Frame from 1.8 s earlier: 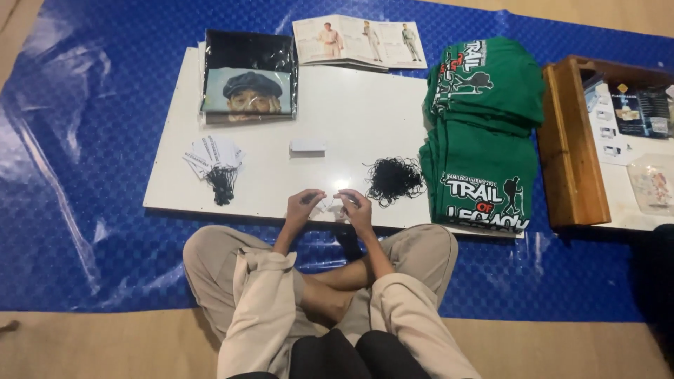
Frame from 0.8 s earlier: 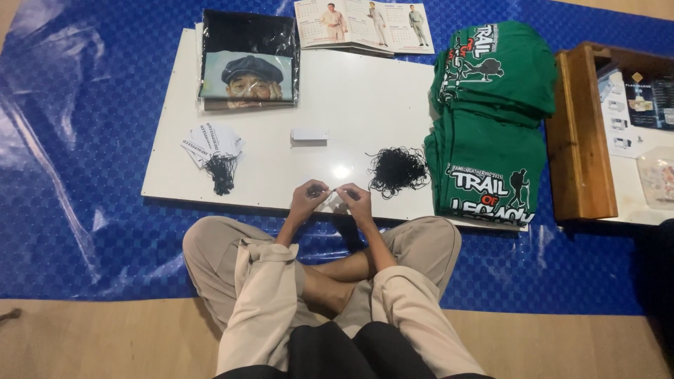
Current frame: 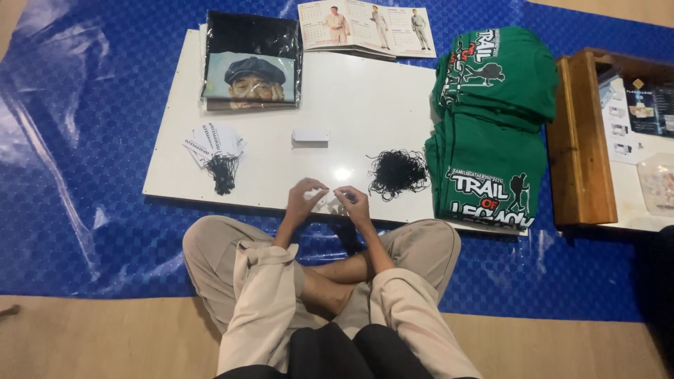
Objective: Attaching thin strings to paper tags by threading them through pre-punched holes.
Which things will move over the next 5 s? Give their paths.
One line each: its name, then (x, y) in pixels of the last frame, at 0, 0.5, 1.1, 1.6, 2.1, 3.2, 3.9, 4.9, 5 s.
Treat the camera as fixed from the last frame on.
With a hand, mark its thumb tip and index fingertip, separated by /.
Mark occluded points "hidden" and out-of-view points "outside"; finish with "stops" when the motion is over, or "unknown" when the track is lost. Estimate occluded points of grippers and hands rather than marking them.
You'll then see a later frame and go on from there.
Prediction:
stack of white paper tags: (310, 138) (310, 138) (310, 138) (310, 138) (315, 144) (305, 173) (298, 173) stops
white paper tag: (312, 195) (221, 132) (216, 144) hidden hidden hidden hidden hidden hidden
thin black string: (322, 191) (228, 142) (223, 170) hidden hidden hidden hidden hidden hidden
thin black string: hidden hidden hidden hidden hidden (404, 179) (327, 199) (336, 183) (337, 183)
left hand: (328, 191)/(326, 187) (234, 122)/(233, 121) (235, 175)/(229, 168) (304, 153)/(307, 127) (303, 147)/(309, 138) (302, 186)/(300, 167) (328, 206)/(331, 194) (308, 186)/(306, 185) (306, 184)/(303, 183)
right hand: (333, 192)/(333, 191) (334, 192)/(334, 187) (334, 193)/(335, 190) (336, 192)/(336, 189) (336, 194)/(336, 190) (403, 177)/(403, 176) (327, 202)/(329, 200) (364, 182)/(365, 181) (365, 181)/(366, 180)

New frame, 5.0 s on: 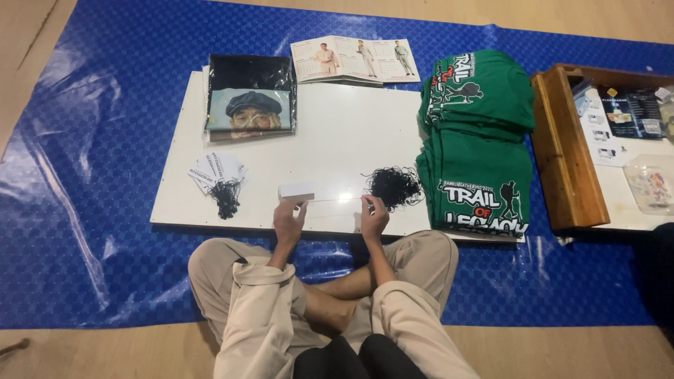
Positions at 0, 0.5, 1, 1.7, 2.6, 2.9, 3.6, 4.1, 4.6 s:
white paper tag: hidden hidden hidden hidden (294, 179) (298, 178) (305, 185) stops
thin black string: (335, 200) (364, 192) (372, 175) (352, 186) (356, 193) (354, 194) (349, 188) stops
left hand: (305, 203)/(303, 202) (303, 205)/(300, 177) (292, 194)/(290, 180) (295, 190)/(291, 180) (294, 185)/(285, 171) (298, 186)/(290, 174) (308, 194)/(308, 178) (309, 191)/(310, 187) (306, 193)/(308, 185)
right hand: (362, 197)/(363, 196) (377, 187)/(378, 185) (375, 173)/(367, 164) (353, 197)/(349, 193) (344, 205)/(343, 203) (338, 209)/(337, 208) (329, 198)/(329, 195) stops

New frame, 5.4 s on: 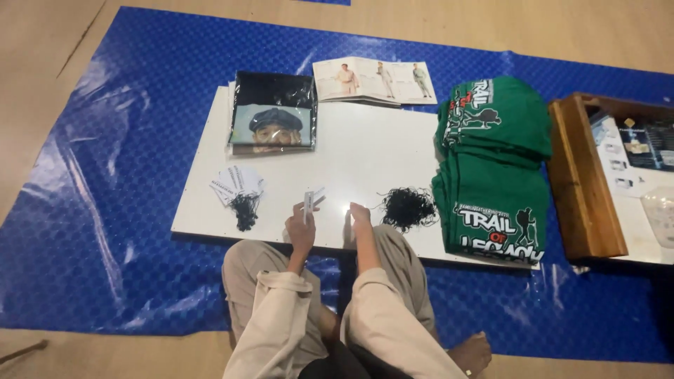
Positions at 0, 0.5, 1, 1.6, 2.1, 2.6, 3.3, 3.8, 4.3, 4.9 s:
white paper tag: (309, 205) (329, 213) (332, 221) (335, 222) (318, 208) (301, 208) (299, 210) (319, 213) (334, 219) (333, 220)
thin black string: (366, 207) (344, 213) (341, 215) (339, 210) (334, 206) (337, 202) (336, 204) (336, 208) stops
left hand: (309, 210)/(308, 203) (329, 211)/(330, 209) (335, 218)/(334, 211) (332, 208)/(333, 205) (320, 201)/(320, 200) (302, 199)/(303, 200) (297, 201)/(296, 203) (314, 203)/(314, 205) (328, 209)/(327, 208) (334, 210)/(328, 204)
right hand: (353, 201)/(356, 203) (342, 210)/(343, 211) (341, 212)/(342, 213) (342, 209)/(342, 210) (343, 207)/(344, 208) (359, 203)/(361, 203) (359, 201)/(365, 202) (354, 204)/(356, 200) (342, 208)/(342, 205) (342, 208)/(342, 207)

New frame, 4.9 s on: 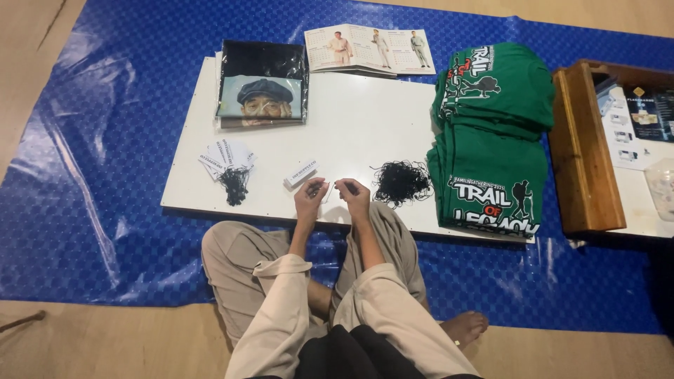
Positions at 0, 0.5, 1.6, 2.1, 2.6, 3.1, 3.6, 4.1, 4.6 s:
white paper tag: (327, 194) (318, 191) (318, 192) (318, 192) (317, 194) (317, 194) (317, 194) (317, 194) (297, 191)
thin black string: (331, 185) (330, 186) (330, 189) (330, 190) (330, 190) (330, 190) (329, 190) (329, 190) (289, 176)
left hand: (328, 184)/(323, 178) (328, 188)/(316, 177) (328, 194)/(320, 182) (328, 194)/(318, 182) (328, 195)/(318, 182) (327, 193)/(316, 181) (327, 193)/(317, 182) (329, 189)/(322, 183) (290, 172)/(291, 170)

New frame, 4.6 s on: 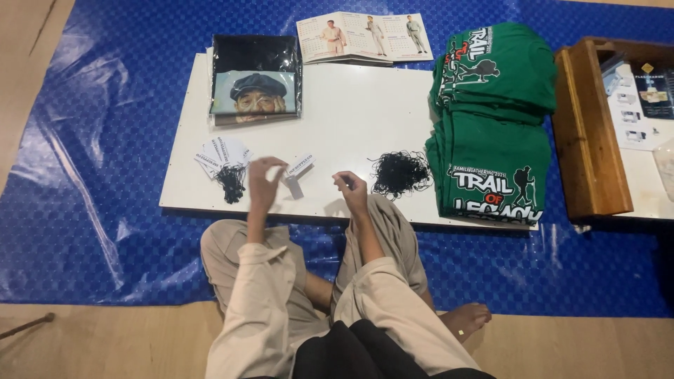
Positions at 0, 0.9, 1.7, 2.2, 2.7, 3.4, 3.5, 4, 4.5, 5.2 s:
white paper tag: (292, 186) (232, 156) (232, 153) hidden hidden hidden hidden hidden hidden hidden
thin black string: (283, 172) (236, 176) hidden hidden hidden hidden hidden hidden hidden hidden
thin black string: hidden hidden (423, 176) (430, 185) (429, 187) (424, 155) (413, 150) (422, 140) (420, 129) (333, 179)
left hand: (284, 167)/(285, 165) (246, 179)/(245, 179) (291, 193)/(296, 177) (295, 187)/(296, 178) (296, 183)/(294, 182) (292, 181)/(294, 177) (291, 181)/(292, 178) (288, 182)/(291, 179) (288, 184)/(291, 178) (296, 179)/(291, 171)
right hand: (333, 176)/(333, 176) (342, 175)/(341, 174) (419, 182)/(427, 174) (431, 191)/(434, 184) (435, 192)/(433, 189) (430, 155)/(433, 148) (417, 149)/(416, 142) (429, 124)/(426, 121) (426, 114)/(422, 117) (336, 183)/(335, 180)

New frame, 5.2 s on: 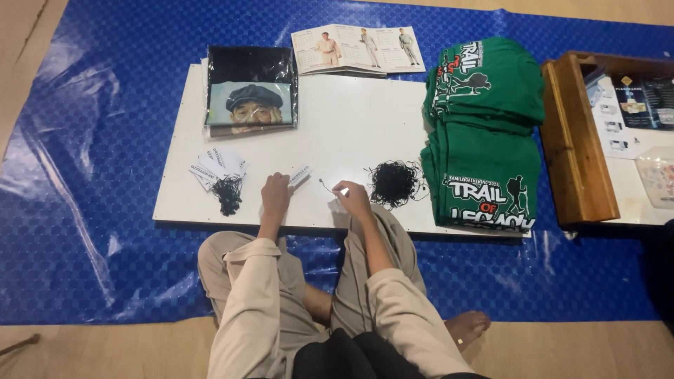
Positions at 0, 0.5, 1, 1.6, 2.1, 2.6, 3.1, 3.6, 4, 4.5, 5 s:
thin black string: (330, 188) (329, 189) (329, 189) (325, 189) (318, 194) (318, 193) (318, 192) (318, 192) (317, 195) (306, 198) (309, 195)
white paper tag: (298, 175) (293, 174) (293, 175) (309, 193) (298, 209) (304, 223) (301, 224) (302, 224) (312, 213) (300, 213) (296, 208)
left hand: (292, 189)/(287, 181) (289, 183)/(283, 176) (288, 183)/(285, 176) (303, 200)/(299, 192) (301, 207)/(297, 203) (305, 212)/(298, 205) (305, 209)/(300, 204) (307, 210)/(302, 204) (303, 209)/(301, 206) (293, 204)/(294, 204) (287, 201)/(288, 200)
right hand: (333, 192)/(332, 190) (333, 197)/(330, 194) (334, 198)/(330, 192) (324, 196)/(324, 193) (303, 206)/(304, 205) (301, 208)/(302, 208) (303, 207)/(305, 208) (305, 205)/(307, 206) (302, 207)/(303, 207) (314, 195)/(312, 193) (329, 191)/(324, 193)

